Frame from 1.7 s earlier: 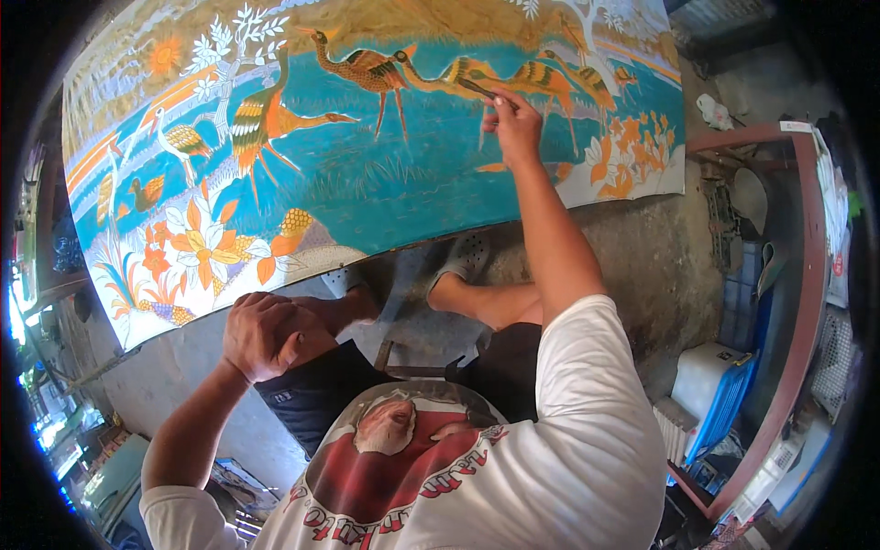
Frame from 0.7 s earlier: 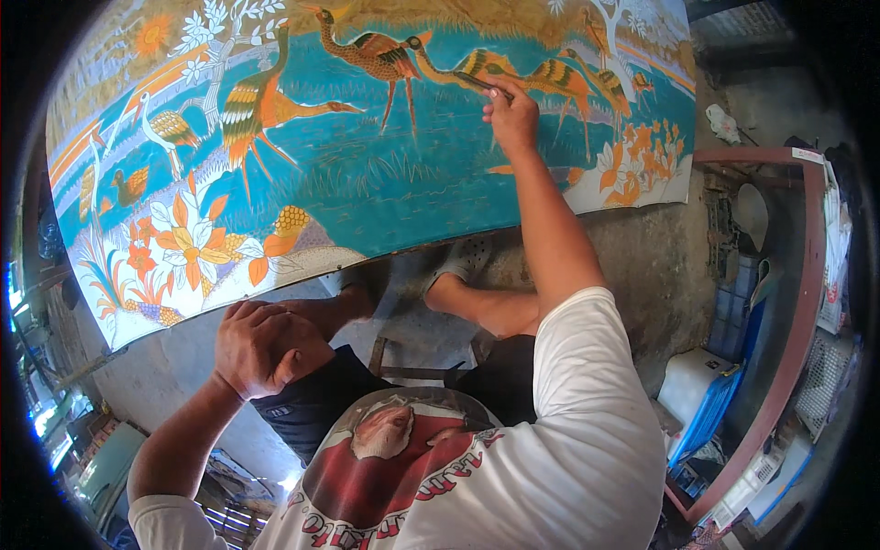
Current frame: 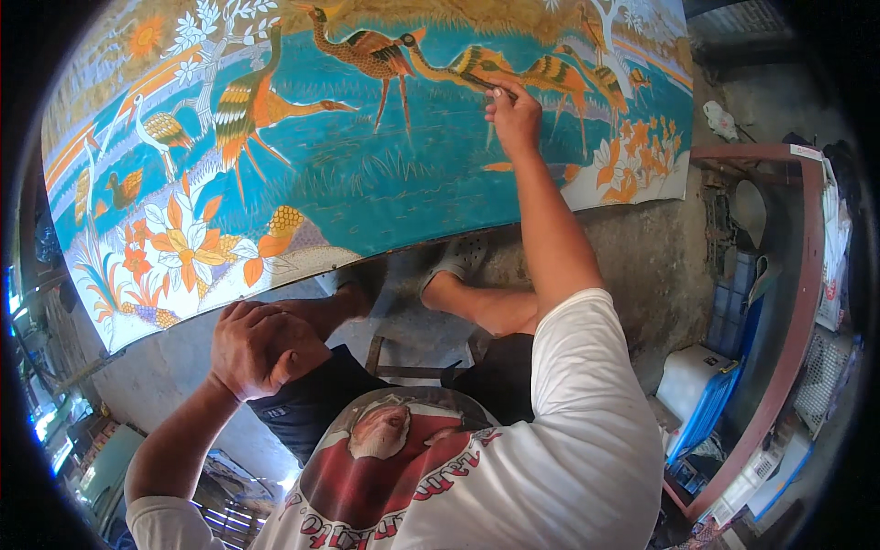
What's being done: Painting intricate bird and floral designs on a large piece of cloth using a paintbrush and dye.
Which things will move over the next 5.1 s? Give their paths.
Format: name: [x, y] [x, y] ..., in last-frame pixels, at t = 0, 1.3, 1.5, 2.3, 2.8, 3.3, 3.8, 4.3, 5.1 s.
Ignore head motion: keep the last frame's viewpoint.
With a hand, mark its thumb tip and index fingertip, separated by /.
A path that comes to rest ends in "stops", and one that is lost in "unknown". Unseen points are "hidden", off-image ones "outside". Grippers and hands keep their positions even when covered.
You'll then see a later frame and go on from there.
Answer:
dark slender paintbrush: [484, 84] [501, 87] [537, 111] [596, 399] [623, 344] [659, 225] [499, 97] [490, 95] [497, 99]
left hand: [299, 359]/[289, 322] [297, 356]/[285, 320] [297, 354]/[285, 319] [291, 328]/[275, 298] [290, 336]/[281, 312] [305, 353]/[292, 327] [299, 356]/[285, 320] [298, 357]/[283, 321] unknown
right hand: [495, 90]/[491, 81] [516, 94]/[510, 86] [565, 124]/[556, 116] [596, 399]/[596, 395] [614, 418]/[613, 411] [676, 262]/[669, 240] [515, 112]/[511, 100] [504, 108]/[500, 97] [511, 113]/[508, 103]

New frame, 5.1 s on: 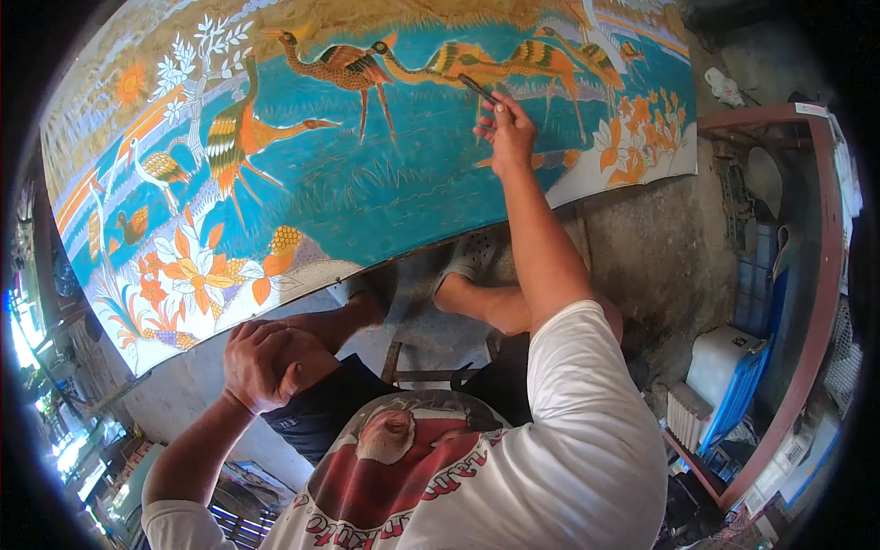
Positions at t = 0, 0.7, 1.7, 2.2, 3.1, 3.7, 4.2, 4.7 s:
dark slender paintbrush: [483, 92] [489, 90] [492, 88] [491, 86] [497, 87] [504, 83] [503, 88] [597, 133]
right hand: [498, 105]/[494, 95] [503, 103]/[499, 92] [505, 100]/[502, 89] [507, 100]/[502, 88] [512, 99]/[508, 88] [517, 96]/[513, 85] [516, 101]/[512, 89] [619, 152]/[612, 140]

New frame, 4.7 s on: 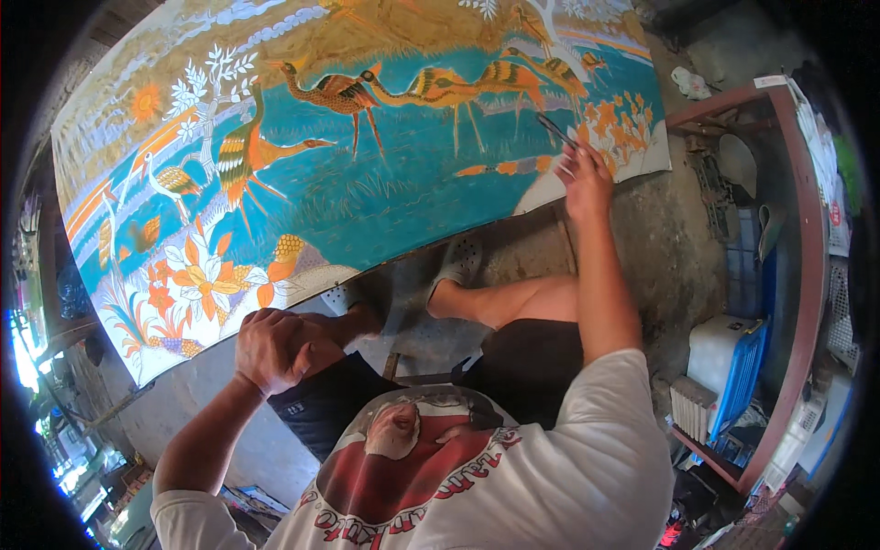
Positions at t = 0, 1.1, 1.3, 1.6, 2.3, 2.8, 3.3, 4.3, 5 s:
dark slender paintbrush: [561, 135] hidden hidden [683, 312] [477, 111] [474, 107] [471, 109] [479, 110] [497, 109]
left hand: [313, 351]/[302, 327] [303, 340]/[287, 318] [306, 345]/[294, 324] [315, 348]/[305, 331] [308, 354]/[298, 331] stops
right hand: [582, 149]/[576, 140] [604, 392]/[608, 388] [645, 393]/[641, 389] [687, 329]/[684, 319] [493, 117]/[488, 113] [489, 116]/[484, 111] [486, 117]/[480, 112] [495, 119]/[488, 114] [511, 118]/[505, 112]

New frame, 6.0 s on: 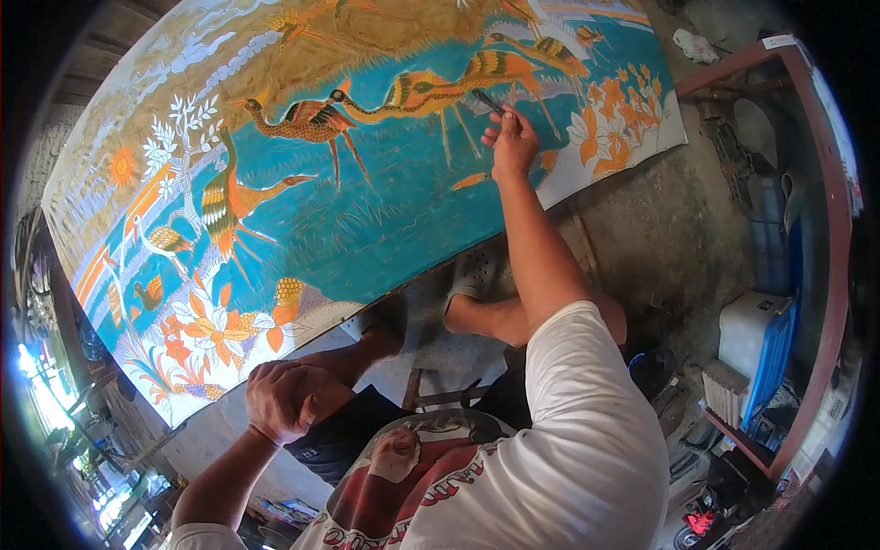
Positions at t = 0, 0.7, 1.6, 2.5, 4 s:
dark slender paintbrush: [492, 104] [657, 250] hidden [479, 107] [477, 106]
right hand: [507, 113]/[502, 106] [676, 263]/[669, 255] [666, 381]/[663, 368] [491, 111]/[486, 105] [485, 109]/[482, 102]

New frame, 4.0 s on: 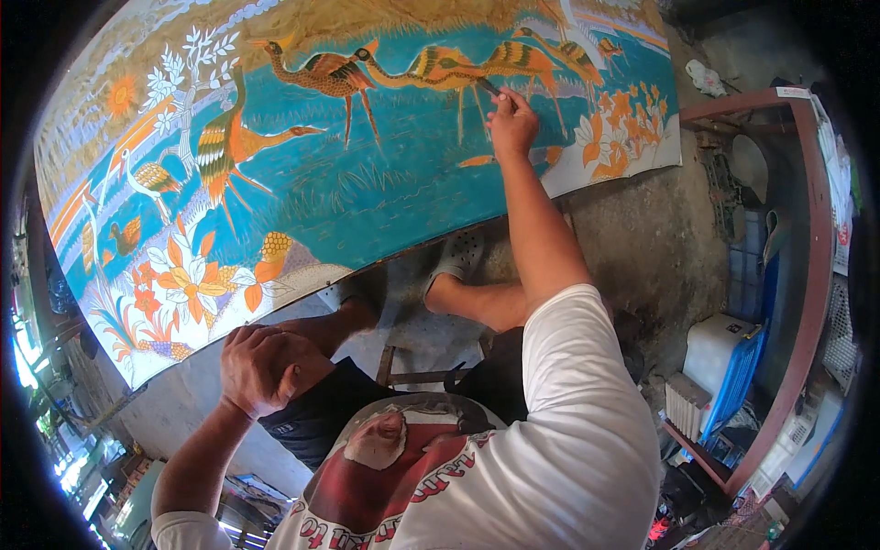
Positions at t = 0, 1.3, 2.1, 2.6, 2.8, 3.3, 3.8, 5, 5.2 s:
dark slender paintbrush: [495, 92] [489, 90] [493, 97] [495, 104] [495, 107] [498, 117] [501, 130] [622, 380] [624, 363]
left hand: [300, 373]/[287, 342] [300, 371]/[285, 340] [300, 371]/[288, 341] [300, 371]/[287, 339] [299, 371]/[287, 339] [300, 371]/[288, 340] [302, 371]/[288, 339] [303, 340]/[284, 317] [301, 332]/[283, 308]
right hand: [503, 96]/[500, 89] [500, 96]/[498, 89] [498, 102]/[496, 94] [500, 108]/[498, 102] [499, 113]/[498, 106] [504, 122]/[502, 114] [507, 135]/[505, 126] [626, 378]/[625, 373] [613, 378]/[612, 374]

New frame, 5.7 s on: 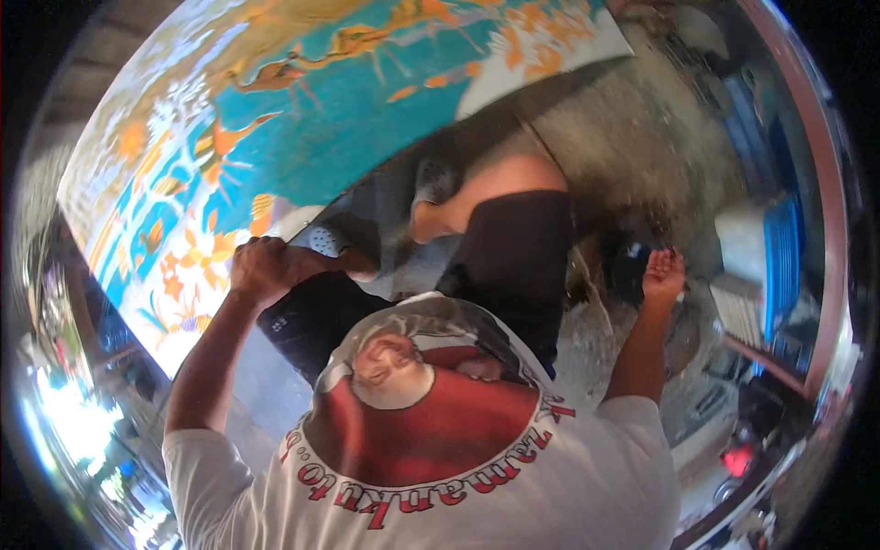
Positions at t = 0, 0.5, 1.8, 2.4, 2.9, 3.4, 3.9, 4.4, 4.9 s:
dark slender paintbrush: [588, 158] [491, 38] [395, 47] [401, 42] [402, 42] [383, 51] [379, 54] [383, 52] [388, 48]
left hand: [293, 265]/[279, 260] [399, 268]/[385, 265] [413, 257]/[401, 260] [412, 256]/[401, 259] [413, 257]/[402, 260] [413, 256]/[399, 263] stops
right hand: [677, 254]/[672, 247] [531, 42]/[513, 38] [404, 43]/[401, 42] [409, 39]/[407, 38] [410, 38]/[407, 37] [391, 48]/[389, 45] [386, 51]/[383, 48] [390, 49]/[386, 47] [393, 45]/[394, 45]

